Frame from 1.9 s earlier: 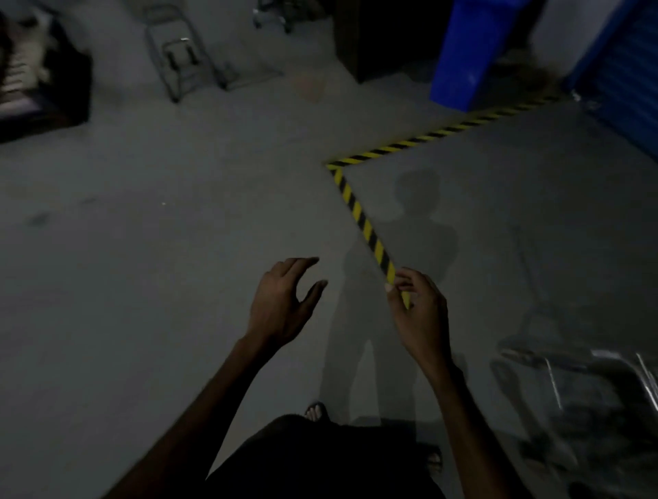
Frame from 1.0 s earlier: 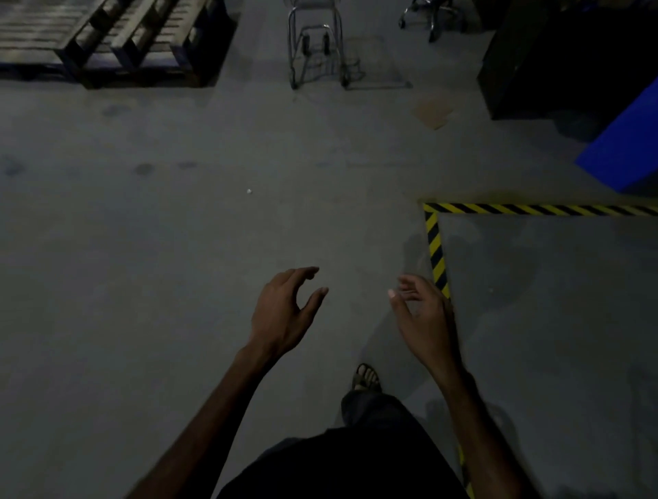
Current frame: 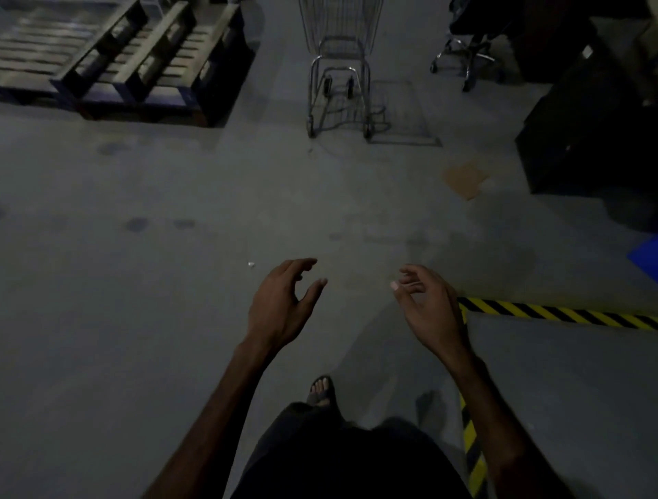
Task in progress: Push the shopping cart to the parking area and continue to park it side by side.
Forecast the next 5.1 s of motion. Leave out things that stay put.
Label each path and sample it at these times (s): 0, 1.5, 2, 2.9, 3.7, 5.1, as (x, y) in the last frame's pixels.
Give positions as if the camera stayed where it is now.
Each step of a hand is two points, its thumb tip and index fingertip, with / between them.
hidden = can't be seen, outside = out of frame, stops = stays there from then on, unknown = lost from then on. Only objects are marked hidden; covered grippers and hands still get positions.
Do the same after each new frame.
shopping cart with two red front corner caps: (340, 46) (340, 46) (340, 46) (340, 46) (340, 46) (351, 17)
left hand: (323, 277)/(314, 260) (333, 7)/(328, 6) outside outside outside (310, 24)/(334, 42)
right hand: (395, 281)/(400, 271) (365, 16)/(367, 14) outside outside outside (299, 32)/(286, 58)

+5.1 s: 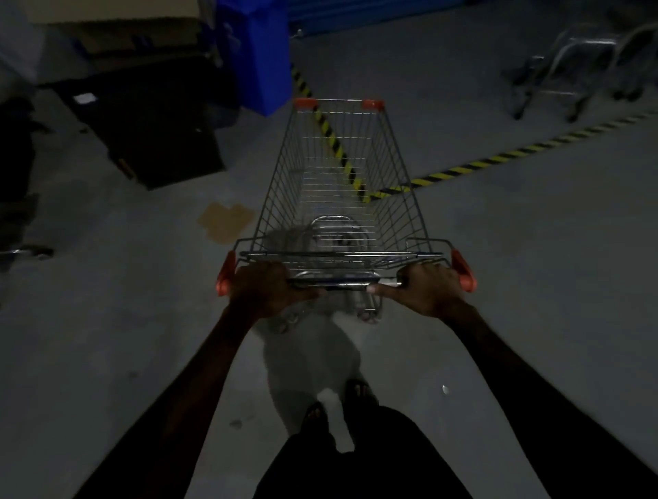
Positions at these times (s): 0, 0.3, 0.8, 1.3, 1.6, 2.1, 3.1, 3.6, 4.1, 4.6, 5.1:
shopping cart with two red front corner caps: (337, 201) (393, 200) (484, 186) (555, 148) (585, 116) (613, 66) outside outside outside outside outside
left hand: (327, 290)/(291, 276) (377, 283)/(342, 266) (470, 252)/(419, 243) (554, 197)/(503, 193) (577, 158)/(524, 159) (601, 101)/(555, 103) (631, 17)/(587, 33) outside outside outside outside
right hand: (370, 287)/(414, 296) (420, 289)/(461, 307) (517, 265)/(548, 284) (596, 206)/(616, 229) (618, 165)/(645, 190) (632, 110)/outside (650, 24)/outside outside outside outside outside

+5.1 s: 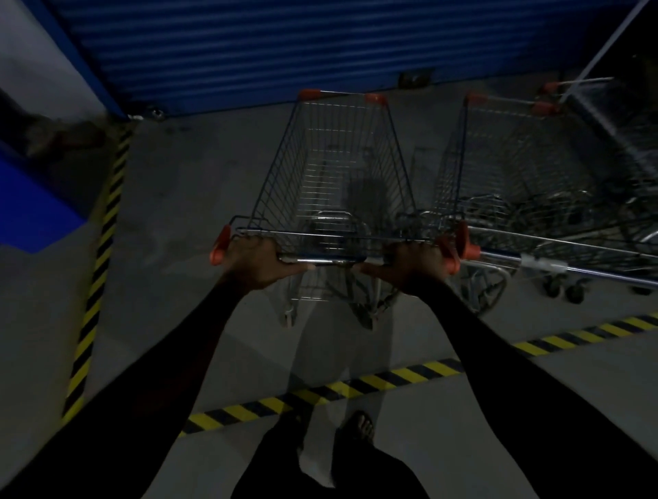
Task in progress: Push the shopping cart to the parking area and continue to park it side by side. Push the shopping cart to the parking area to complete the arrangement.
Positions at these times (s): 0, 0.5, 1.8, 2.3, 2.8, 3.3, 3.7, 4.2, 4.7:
shopping cart with two red front corner caps: (337, 183) (319, 194) hidden hidden hidden hidden hidden hidden hidden
left hand: (316, 264)/(284, 256) (282, 295)/(279, 269) outside unknown
right hand: (358, 266)/(395, 271) (373, 312)/(386, 301) outside unknown

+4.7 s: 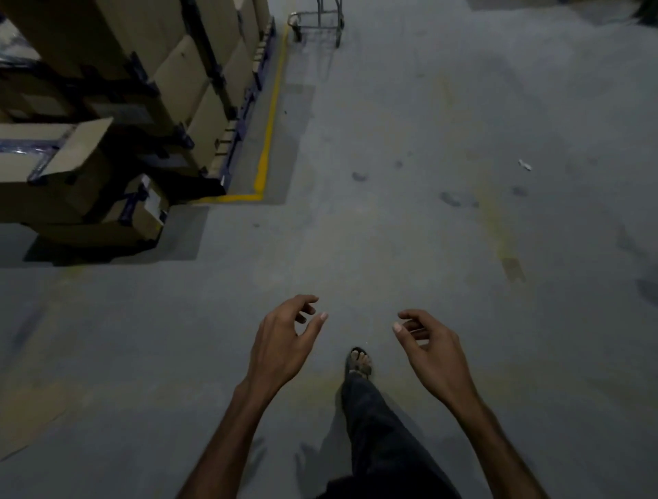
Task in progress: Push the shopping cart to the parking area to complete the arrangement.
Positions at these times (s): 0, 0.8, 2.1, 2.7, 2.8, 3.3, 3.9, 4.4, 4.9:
left hand: (323, 312)/(317, 299) (320, 99)/(315, 98) outside outside outside outside outside outside outside
right hand: (397, 324)/(399, 318) (364, 105)/(365, 105) outside outside outside outside outside outside outside

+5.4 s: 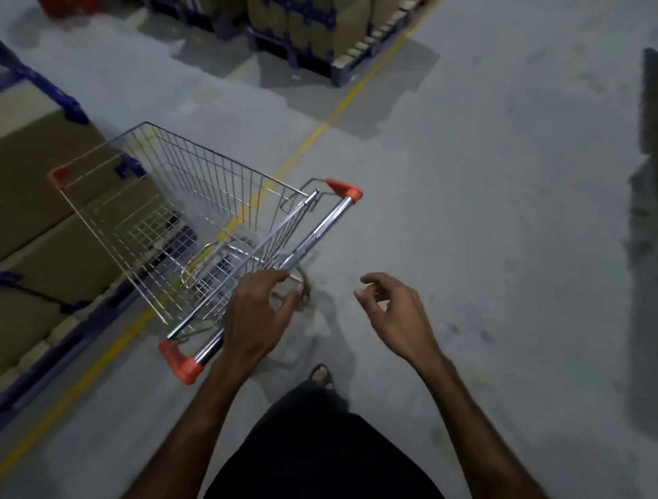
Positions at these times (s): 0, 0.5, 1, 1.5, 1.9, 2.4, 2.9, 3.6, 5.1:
shopping cart with one red front corner cap: (195, 231) (195, 237) (187, 240) (192, 285) (186, 349) outside outside outside hidden
left hand: (296, 287)/(288, 279) (274, 280)/(250, 311) (293, 288)/(270, 344) (362, 328)/(351, 390) (406, 391)/(401, 465) (447, 498)/outside outside outside unknown
right hand: (356, 288)/(359, 281) (305, 247)/(306, 237) (332, 249)/(350, 224) (380, 280)/(387, 245) (407, 333)/(400, 286) (424, 421)/(387, 356) outside/(330, 473) outside unknown

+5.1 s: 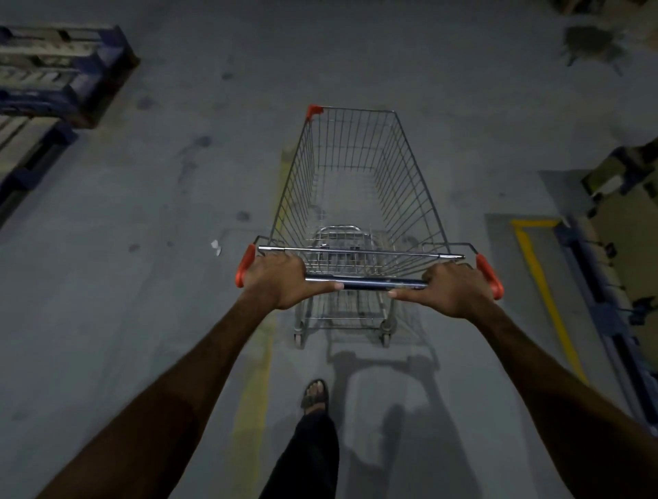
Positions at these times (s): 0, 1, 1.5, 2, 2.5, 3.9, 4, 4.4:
shopping cart with one red front corner cap: (352, 201) (358, 27) outside outside outside outside outside outside
left hand: (340, 285)/(290, 290) (347, 74)/(318, 81) (353, 22)/(329, 38) outside/(333, 2) outside outside outside outside
right hand: (392, 294)/(436, 300) (374, 76)/(398, 92) (376, 25)/(398, 41) outside/(391, 3) outside outside outside outside

